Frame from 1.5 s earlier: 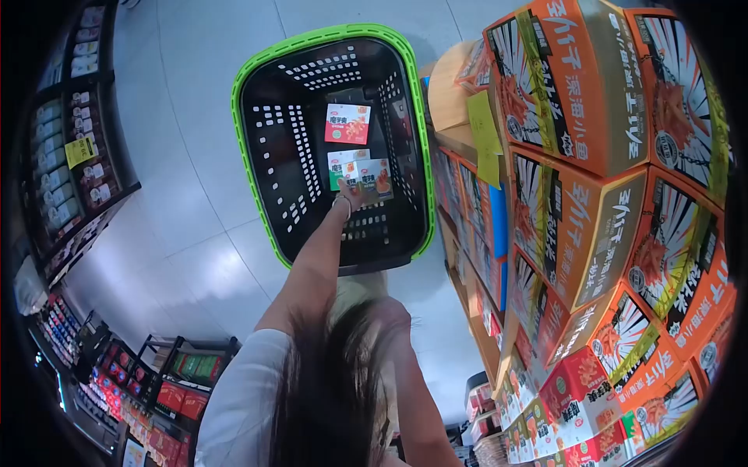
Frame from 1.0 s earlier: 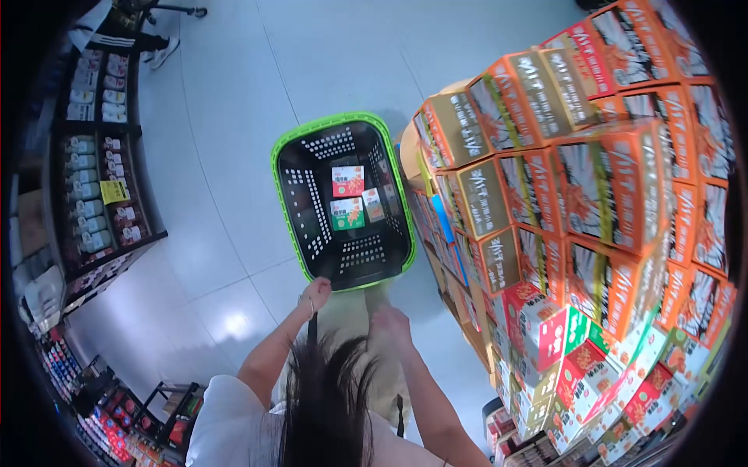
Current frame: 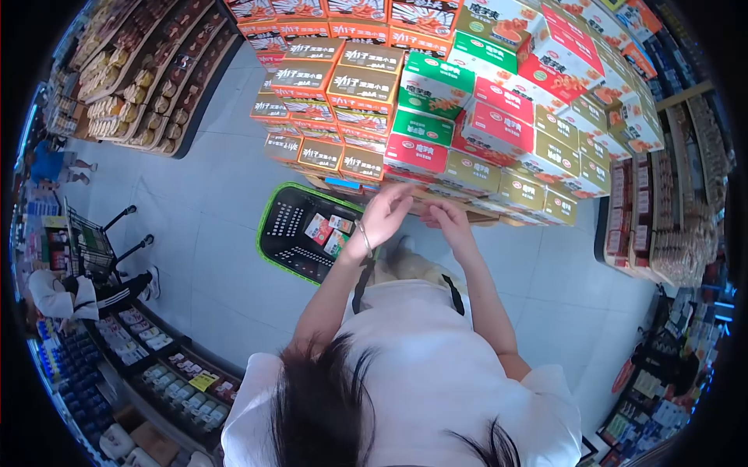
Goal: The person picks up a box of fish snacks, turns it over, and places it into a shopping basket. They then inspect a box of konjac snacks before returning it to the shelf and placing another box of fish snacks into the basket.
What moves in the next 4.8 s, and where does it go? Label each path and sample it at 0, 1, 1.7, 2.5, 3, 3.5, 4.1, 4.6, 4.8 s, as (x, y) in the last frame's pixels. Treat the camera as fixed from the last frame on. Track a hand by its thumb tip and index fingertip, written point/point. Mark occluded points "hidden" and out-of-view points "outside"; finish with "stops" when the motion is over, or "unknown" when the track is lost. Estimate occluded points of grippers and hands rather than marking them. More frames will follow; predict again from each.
gold-topped orange twin pack of fish snacks: (366, 77) (361, 80) (362, 82) (361, 94) (368, 131) (415, 142) (425, 166) (396, 160) (400, 155)
left hand: (408, 200)/(412, 186) (343, 104)/(323, 98) (354, 121)/(331, 103) (325, 105)/(344, 107) (312, 157)/(336, 140) (382, 232)/(391, 130) (402, 191)/(384, 125) (364, 179)/(384, 159) (363, 168)/(386, 152)
right hand: (435, 208)/(426, 203) (388, 124)/(404, 95) (383, 115)/(395, 85) (373, 130)/(398, 87) (390, 179)/(433, 115) (465, 194)/(458, 159) (490, 179)/(455, 166) (474, 169)/(436, 158) (479, 170)/(441, 157)

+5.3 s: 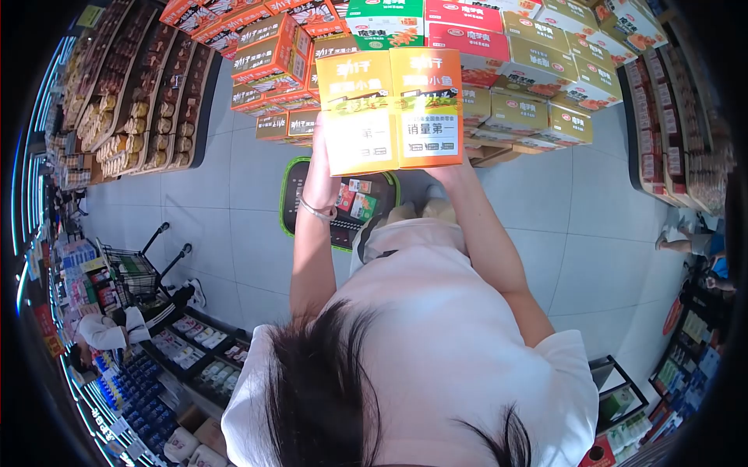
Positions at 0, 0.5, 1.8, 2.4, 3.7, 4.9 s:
gold-topped orange twin pack of fish snacks: (390, 110) (400, 108) (404, 108) (411, 109) (404, 121) (322, 196)
left hand: (317, 120)/(346, 106) (331, 117)/(359, 105) (332, 116)/(359, 105) (338, 112)/(364, 101) (333, 122)/(354, 107) (265, 211)/(293, 192)
right hand: (444, 97)/(406, 95) (448, 104)/(415, 101) (448, 107)/(417, 102) (451, 111)/(428, 103) (445, 117)/(420, 110) (369, 173)/(341, 176)

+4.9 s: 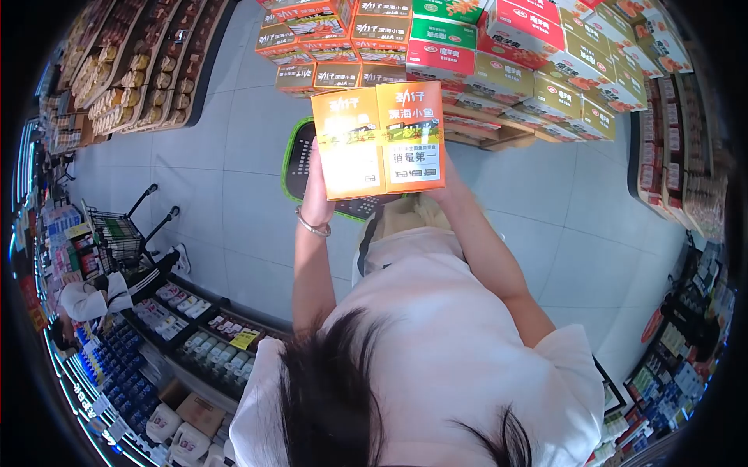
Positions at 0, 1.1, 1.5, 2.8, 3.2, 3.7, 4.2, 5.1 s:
gold-topped orange twin pack of fish snacks: (380, 139) (486, 174) (505, 170) (522, 150) (515, 131) (475, 114) (470, 110) (479, 92)
left hand: (314, 145)/(345, 130) (437, 168)/(458, 160) (456, 168)/(465, 151) (478, 134)/(476, 121) (453, 111)/(463, 114) (407, 101)/(425, 104) (406, 84)/(428, 94) (414, 73)/(422, 63)
right hand: (432, 123)/(397, 123) (514, 164)/(489, 158) (529, 168)/(504, 160) (545, 152)/(526, 141) (545, 135)/(524, 123) (523, 111)/(494, 99) (519, 116)/(490, 101) (522, 100)/(493, 87)

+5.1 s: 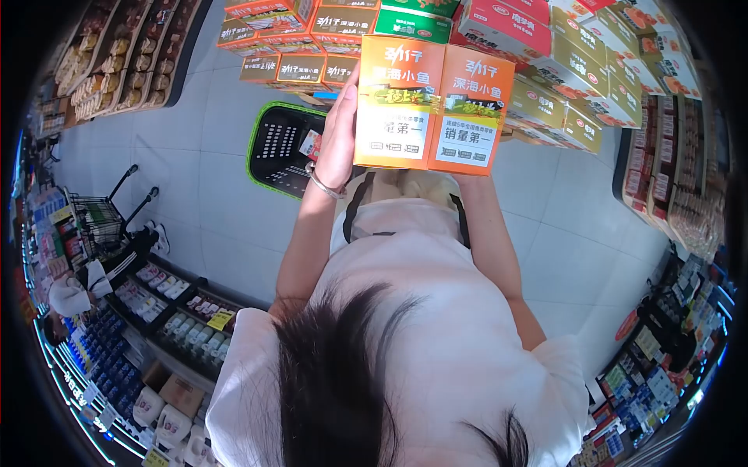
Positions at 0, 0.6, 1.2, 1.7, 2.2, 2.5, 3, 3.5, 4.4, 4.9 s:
gold-topped orange twin pack of fish snacks: (432, 105) (434, 92) (399, 86) (395, 70) (394, 84) (372, 93) (361, 87) (361, 85) (362, 90) (333, 104)
right hand: (487, 112)/(454, 97) (468, 101)/(448, 90) (482, 80)/(448, 68) (443, 130)/(446, 79) (425, 135)/(428, 91) (400, 157)/(397, 106) (383, 150)/(387, 98) (382, 147)/(389, 99) (384, 151)/(409, 80) unknown

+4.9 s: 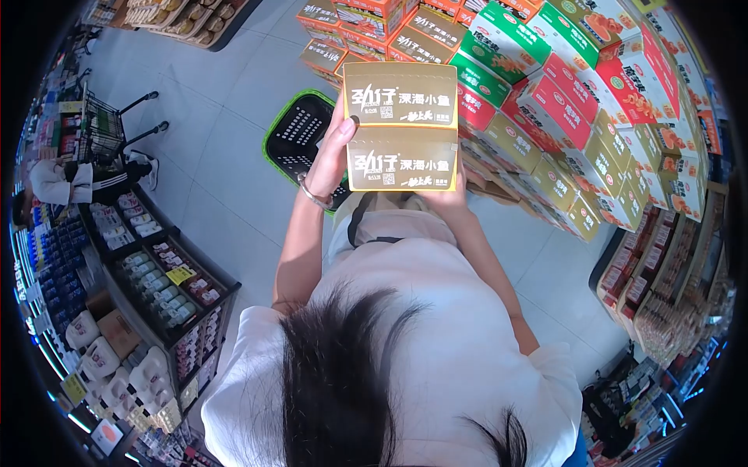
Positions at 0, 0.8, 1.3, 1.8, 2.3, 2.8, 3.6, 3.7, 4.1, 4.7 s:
gold-topped orange twin pack of fish snacks: (402, 126) (366, 138) (340, 173) (331, 162) (336, 163) (343, 167) stops
left hand: (344, 121)/(360, 102) (308, 140)/(320, 128) (315, 178)/(316, 172) (321, 165)/(313, 168) (330, 163)/(331, 165) (348, 178)/(344, 180) (380, 212)/(377, 204) (381, 211)/(383, 200) (401, 201)/(408, 192) (424, 177)/(426, 172)

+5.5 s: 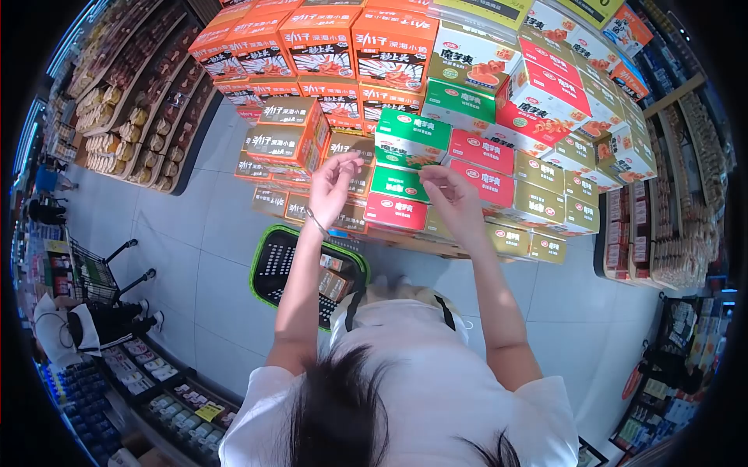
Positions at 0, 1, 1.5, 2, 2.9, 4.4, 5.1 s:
orange fish snack box: (394, 50) (394, 49) (394, 46) (391, 48) (412, 87) (422, 231) (418, 229)
left hand: (351, 164)/(358, 156) (374, 61)/(348, 38) (382, 57)/(350, 39) (379, 57)/(346, 41) (387, 114)/(367, 58) (380, 251)/(381, 207) (366, 249)/(371, 208)
right hand: (427, 187)/(426, 173) (420, 75)/(436, 48) (414, 75)/(436, 46) (415, 77)/(435, 51) (446, 113)/(445, 94) (481, 254)/(471, 223) (481, 259)/(469, 224)

